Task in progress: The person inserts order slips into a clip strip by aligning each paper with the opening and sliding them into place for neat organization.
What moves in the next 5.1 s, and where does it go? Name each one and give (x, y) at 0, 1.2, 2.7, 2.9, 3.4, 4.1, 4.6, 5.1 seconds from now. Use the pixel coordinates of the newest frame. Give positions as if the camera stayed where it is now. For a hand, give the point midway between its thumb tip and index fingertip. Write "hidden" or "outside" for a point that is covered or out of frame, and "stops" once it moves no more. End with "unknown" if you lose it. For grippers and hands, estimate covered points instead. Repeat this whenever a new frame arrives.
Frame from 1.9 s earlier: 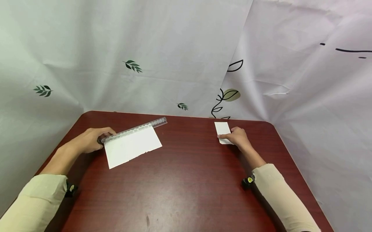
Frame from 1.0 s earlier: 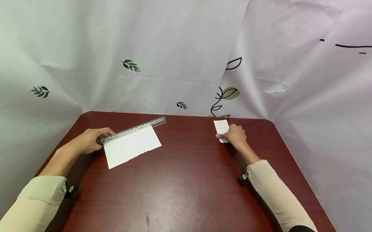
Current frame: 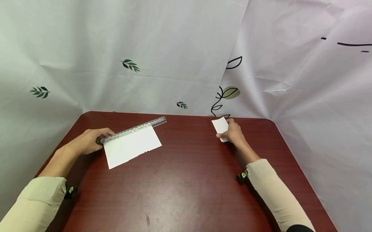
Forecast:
right hand: (220, 129) (224, 126) (228, 123) (228, 122) (227, 122) (225, 121) stops

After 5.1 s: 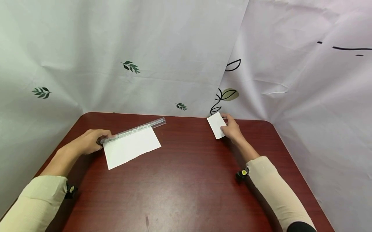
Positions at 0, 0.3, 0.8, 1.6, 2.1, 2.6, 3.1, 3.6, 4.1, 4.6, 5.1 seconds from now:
small white paper slip: (217, 125) (217, 125) (215, 125) (213, 126) (212, 126) (211, 126) (209, 125) (208, 126) (206, 126) (204, 127) (202, 127)
right hand: (222, 122) (221, 122) (219, 121) (218, 121) (216, 122) (215, 122) (213, 121) (211, 121) (209, 123) (207, 123) (205, 123)

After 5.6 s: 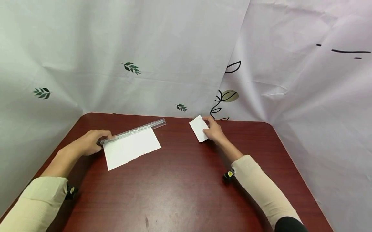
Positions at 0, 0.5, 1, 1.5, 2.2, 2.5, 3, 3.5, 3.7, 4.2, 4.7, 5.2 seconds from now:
small white paper slip: (200, 128) (197, 128) (195, 129) (193, 130) (190, 129) (188, 129) (184, 129) (180, 130) (179, 129) (179, 129) (176, 128) (174, 128)
right hand: (202, 125) (200, 125) (197, 125) (196, 125) (192, 125) (190, 125) (187, 125) (182, 126) (181, 125) (181, 125) (179, 125) (176, 126)

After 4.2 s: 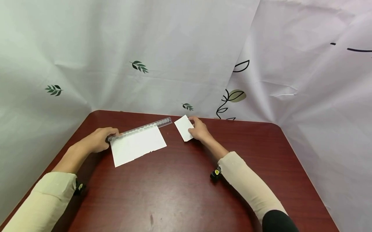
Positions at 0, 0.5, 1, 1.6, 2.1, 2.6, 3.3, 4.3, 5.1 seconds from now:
small white paper slip: (185, 128) (182, 127) (180, 128) (180, 127) (178, 128) (178, 128) (177, 128) (175, 128) (172, 129)
right hand: (187, 124) (184, 124) (182, 125) (181, 124) (180, 124) (179, 124) (178, 124) (175, 123) (172, 125)

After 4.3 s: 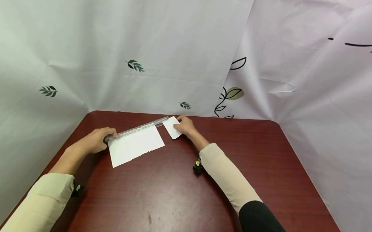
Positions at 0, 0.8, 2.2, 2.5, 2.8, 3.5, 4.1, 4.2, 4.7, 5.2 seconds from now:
small white paper slip: (173, 128) (170, 129) (168, 130) stops
right hand: (173, 123) (170, 124) (166, 124) stops

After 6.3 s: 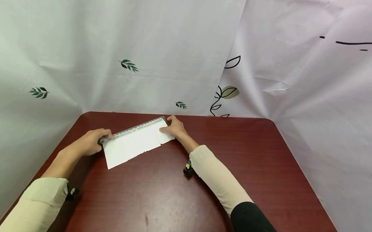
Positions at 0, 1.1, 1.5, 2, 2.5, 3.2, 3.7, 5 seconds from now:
clear plastic clip strip: (133, 130) (133, 130) (133, 129) (133, 130) (134, 130) (133, 130) (133, 129) (140, 128)
left hand: (99, 144) (100, 142) (100, 141) (100, 141) (100, 141) (93, 140) (96, 141) (106, 134)
right hand: (160, 124) (162, 123) (164, 124) (161, 121) (160, 118) (157, 117) (157, 117) (165, 118)

